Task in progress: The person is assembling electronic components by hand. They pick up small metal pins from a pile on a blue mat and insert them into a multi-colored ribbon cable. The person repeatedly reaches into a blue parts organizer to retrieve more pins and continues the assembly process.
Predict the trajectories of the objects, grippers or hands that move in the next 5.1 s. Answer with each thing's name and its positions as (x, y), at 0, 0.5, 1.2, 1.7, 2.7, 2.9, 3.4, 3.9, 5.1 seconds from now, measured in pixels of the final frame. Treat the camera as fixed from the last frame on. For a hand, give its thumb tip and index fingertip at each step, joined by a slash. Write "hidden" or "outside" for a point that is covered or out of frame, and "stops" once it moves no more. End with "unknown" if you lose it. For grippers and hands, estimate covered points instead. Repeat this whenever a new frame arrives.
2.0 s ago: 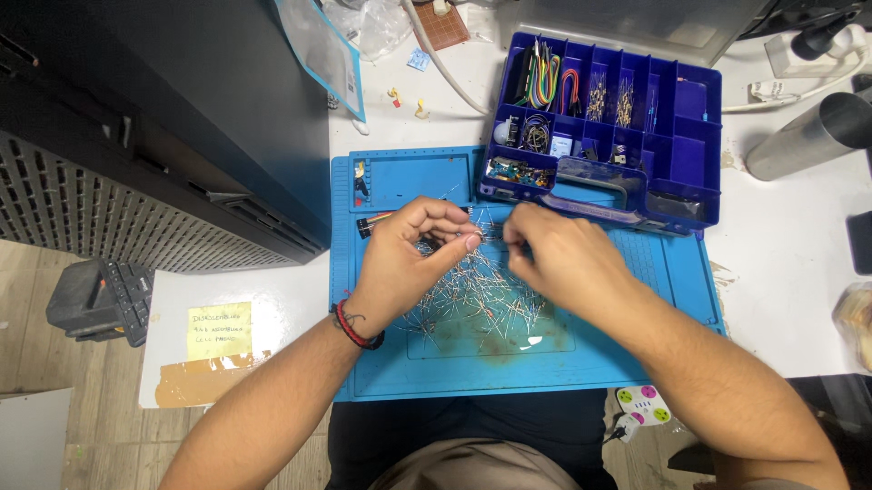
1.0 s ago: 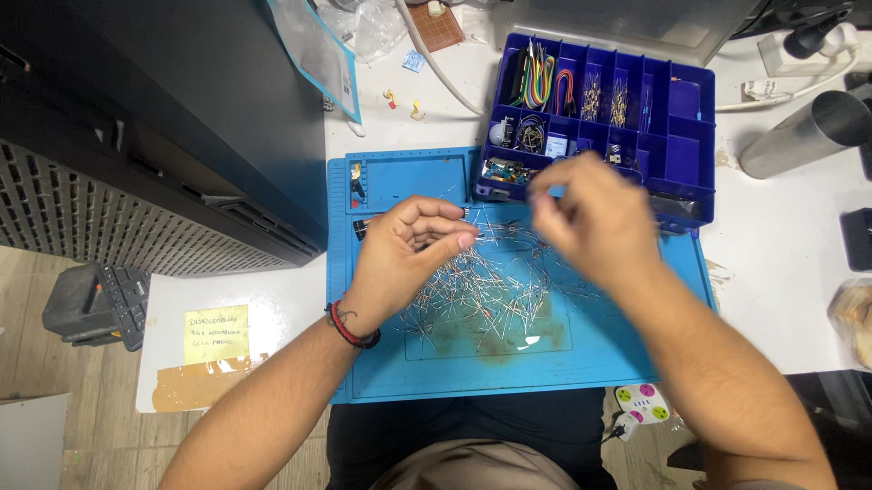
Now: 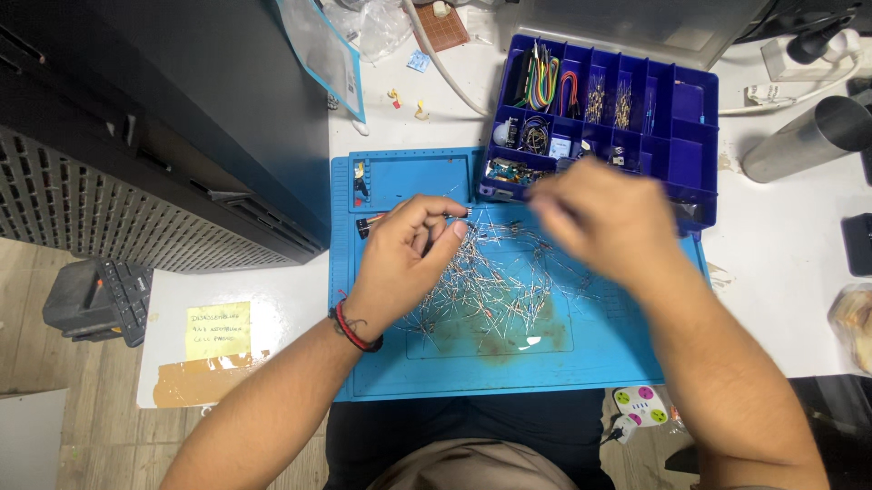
small wire-leaded component: hidden hidden hidden hidden (480, 245) (488, 243) (486, 249) (534, 200) hidden
left hand: (459, 226)/(461, 213) (455, 238)/(474, 227) (460, 221)/(465, 230) (474, 219)/(463, 233) (469, 248)/(463, 241) (471, 257)/(467, 257) (471, 258)/(467, 258) (469, 258)/(464, 261) (479, 272)/(468, 266)
right hand: (540, 201)/(533, 196) (499, 237)/(502, 244) (506, 222)/(515, 221) (502, 230)/(509, 228) (492, 249)/(495, 241) (503, 233)/(502, 230) (499, 248)/(497, 246) (539, 199)/(535, 196) (548, 232)/(547, 229)

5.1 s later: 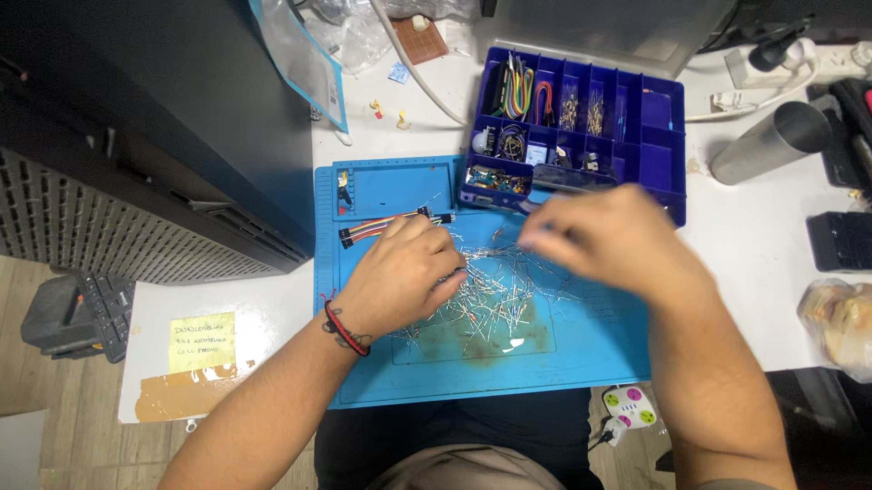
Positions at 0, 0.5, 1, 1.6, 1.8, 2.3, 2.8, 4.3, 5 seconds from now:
pile of wire-leaded components: (477, 289) (477, 289) (477, 289) (477, 289) (477, 289) (477, 289) (477, 289) (477, 289) (455, 272)
small wire-leaded component: hidden hidden hidden (466, 253) (467, 248) (495, 228) (661, 161) (670, 162) hidden
left hand: (462, 276)/(450, 270) (462, 271)/(450, 268) (462, 271)/(451, 267) (459, 259)/(458, 251) (457, 251)/(455, 246) (450, 244)/(452, 236) (457, 248)/(456, 241) (458, 250)/(454, 245) (414, 205)/(411, 191)
right hand: (525, 235)/(525, 232) (499, 251)/(498, 250) (494, 259)/(498, 253) (478, 266)/(483, 258) (477, 259)/(477, 244) (508, 227)/(503, 230) (663, 171)/(671, 165) (676, 166)/(680, 166) (437, 381)/(420, 321)

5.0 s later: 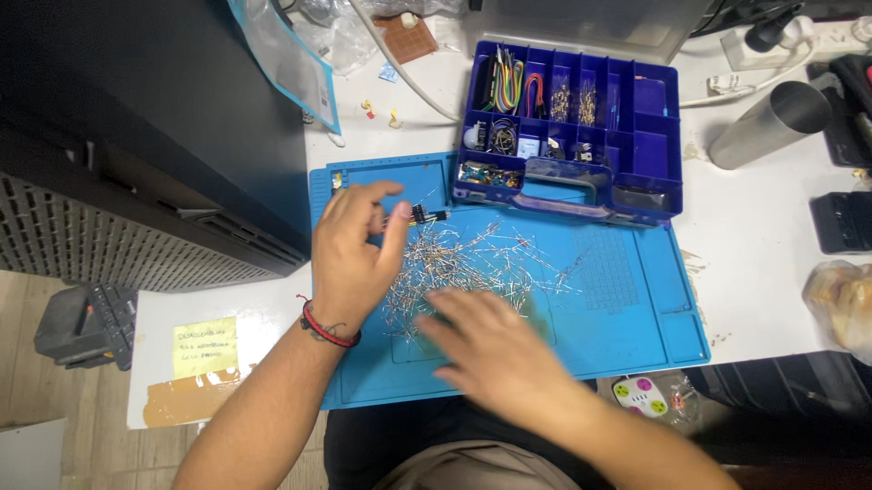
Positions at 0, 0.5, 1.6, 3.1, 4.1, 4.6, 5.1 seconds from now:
small wire-leaded component: hidden hidden hidden (446, 235) (661, 132) hidden hidden
left hand: (404, 204)/(401, 190) (387, 204)/(385, 188) (425, 240)/(421, 240) (439, 235)/(438, 234) (446, 242)/(440, 233) (444, 243)/(438, 234) (451, 253)/(441, 248)
right hand: (437, 379)/(417, 319) (439, 352)/(426, 290) (446, 265)/(451, 259) (452, 230)/(449, 229) (673, 143)/(669, 133) (634, 197)/(647, 205) (638, 273)/(614, 226)

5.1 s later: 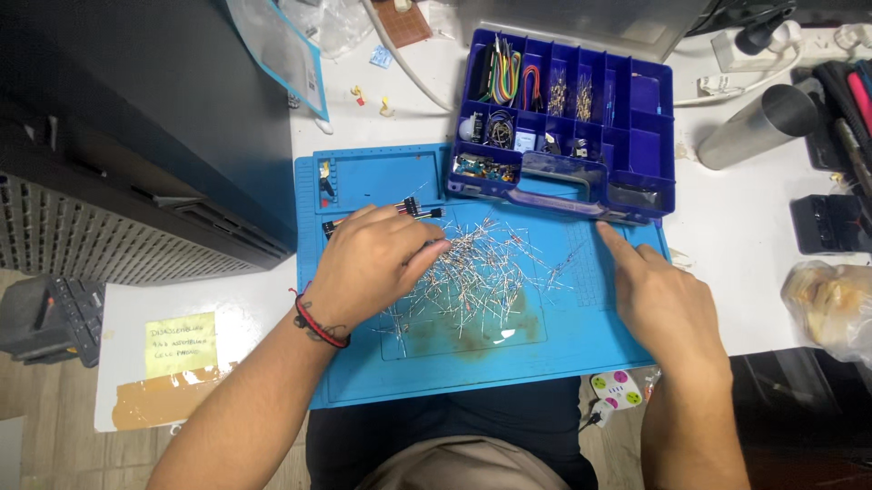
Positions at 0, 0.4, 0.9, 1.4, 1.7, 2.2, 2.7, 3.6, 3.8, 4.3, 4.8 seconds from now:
small wire-leaded component: (572, 253) (572, 253) (585, 253) (675, 82) hidden hidden hidden hidden hidden hidden hidden
small wire-leaded component: hidden hidden hidden hidden hidden hidden hidden (456, 230) (450, 231) (442, 236) (438, 219)
left hand: (446, 248)/(436, 243) (443, 246)/(437, 242) (442, 243)/(440, 239) (443, 247)/(435, 244) (445, 248)/(435, 250) (447, 248)/(438, 249) (444, 246)/(441, 241) (430, 240)/(432, 225) (441, 234)/(447, 222) (432, 220)/(436, 221) (409, 201)/(416, 202)
right hand: (629, 271)/(607, 224) (618, 264)/(622, 243) (598, 261)/(605, 256) (683, 81)/(686, 83) (613, 154)/(617, 142) (571, 280)/(565, 271) (553, 282)/(569, 278) (470, 231)/(467, 226) (463, 238)/(458, 231) (449, 252)/(457, 224) (459, 232)/(453, 210)

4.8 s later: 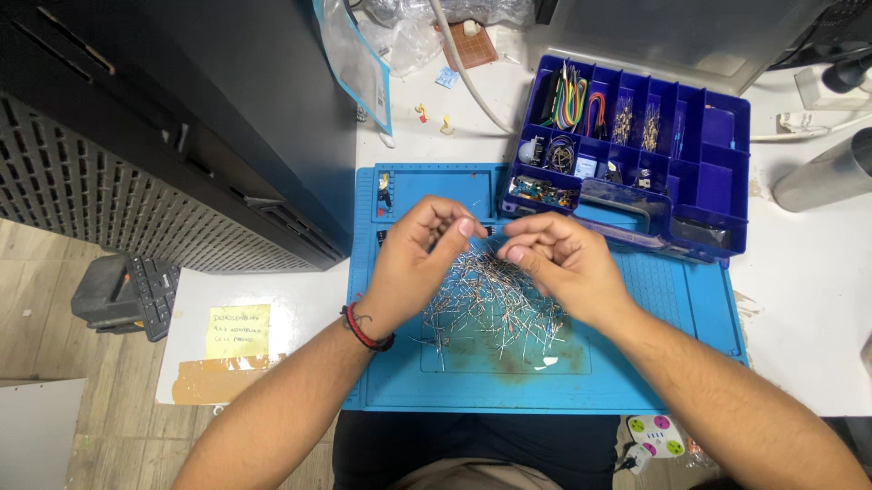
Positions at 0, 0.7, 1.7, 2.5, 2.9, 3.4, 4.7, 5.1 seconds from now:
small wire-leaded component: (492, 240) (489, 234) (502, 245) (512, 256) (509, 255) stops
left hand: (466, 221)/(472, 221) (480, 232)/(484, 232) (491, 247)/(499, 240) (505, 264)/(513, 253) (499, 262)/(512, 257) (502, 264)/(503, 257) (495, 257)/(501, 252) (491, 250)/(499, 245)
right hand: (511, 254)/(507, 232) (585, 224)/(584, 228) (561, 240)/(558, 230) (521, 253)/(520, 245) (516, 258)/(517, 247) (628, 291)/(619, 273) (599, 276)/(617, 278) (516, 254)/(522, 253)

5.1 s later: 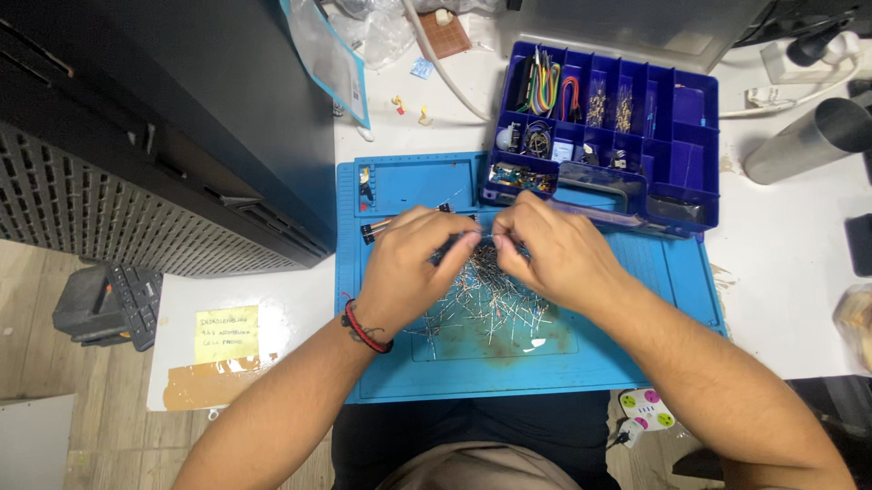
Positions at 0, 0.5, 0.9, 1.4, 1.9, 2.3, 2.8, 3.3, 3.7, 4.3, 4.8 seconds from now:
small wire-leaded component: (486, 235) (484, 237) (488, 235) (486, 236) (484, 236) (483, 236) (484, 236) (484, 235) (483, 235) (497, 232) (692, 91)
right hand: (498, 238)/(504, 236) (489, 240)/(491, 233) (491, 234)/(496, 233) (492, 235)/(495, 235) (491, 237)/(491, 235) (490, 235)/(490, 234) (489, 236)/(490, 230) (492, 235)/(492, 230) (489, 241)/(488, 226) (499, 227)/(501, 224) (696, 96)/(704, 103)

